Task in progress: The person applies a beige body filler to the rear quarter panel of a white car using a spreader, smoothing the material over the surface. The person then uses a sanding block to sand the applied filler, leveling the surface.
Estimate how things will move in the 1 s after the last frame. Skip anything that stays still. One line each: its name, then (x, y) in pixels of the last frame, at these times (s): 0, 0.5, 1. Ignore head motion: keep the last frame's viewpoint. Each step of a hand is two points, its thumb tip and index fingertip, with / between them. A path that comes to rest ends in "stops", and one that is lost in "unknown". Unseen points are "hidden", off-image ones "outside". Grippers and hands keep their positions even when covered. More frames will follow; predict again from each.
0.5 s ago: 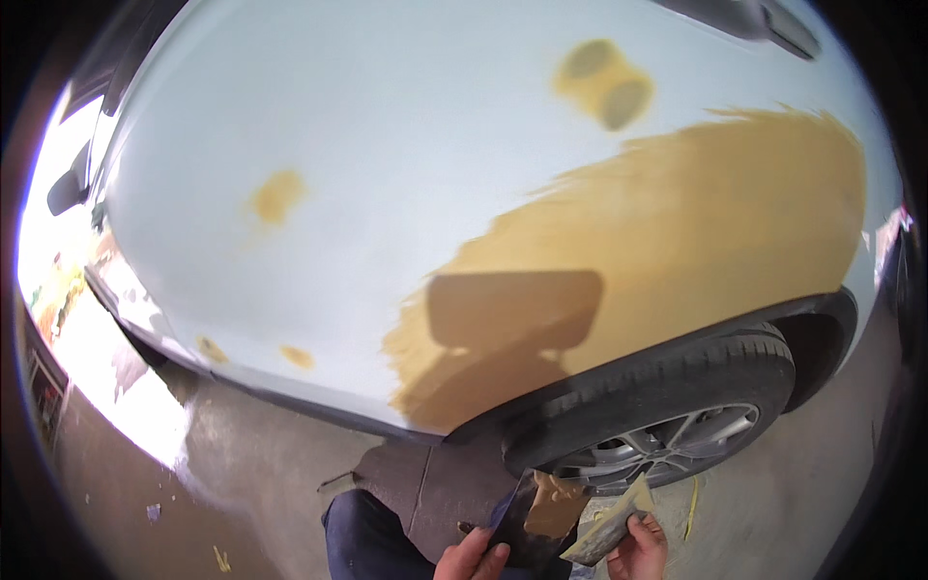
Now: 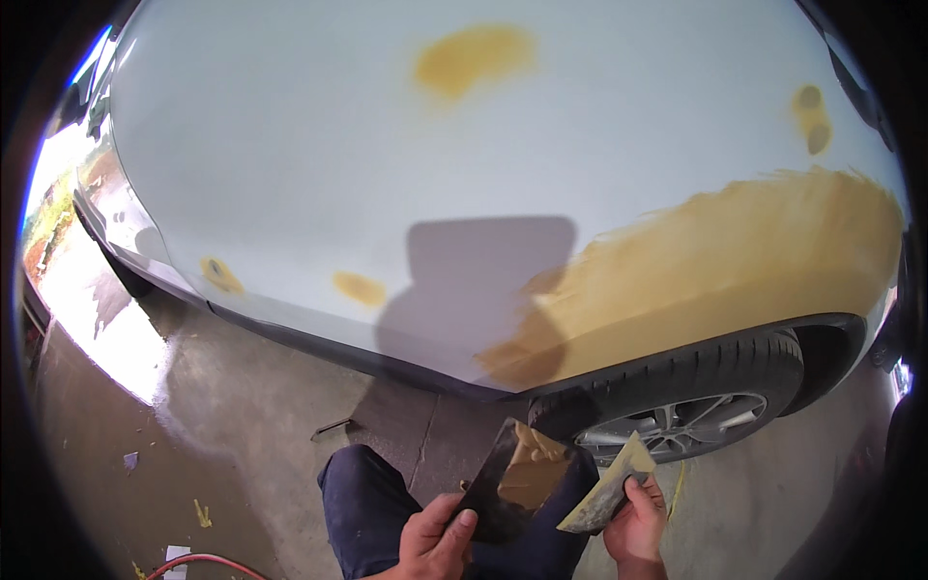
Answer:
dark metal putty blade with beige filler: (512, 481) (516, 514) hidden
pale yellow plastic spreader: (610, 487) (577, 495) (575, 487)
left hand: (467, 511)/(476, 507) (472, 544)/(481, 526) (487, 526)/(486, 516)
right hand: (632, 483)/(628, 460) (593, 495)/(601, 454) (577, 504)/(577, 489)

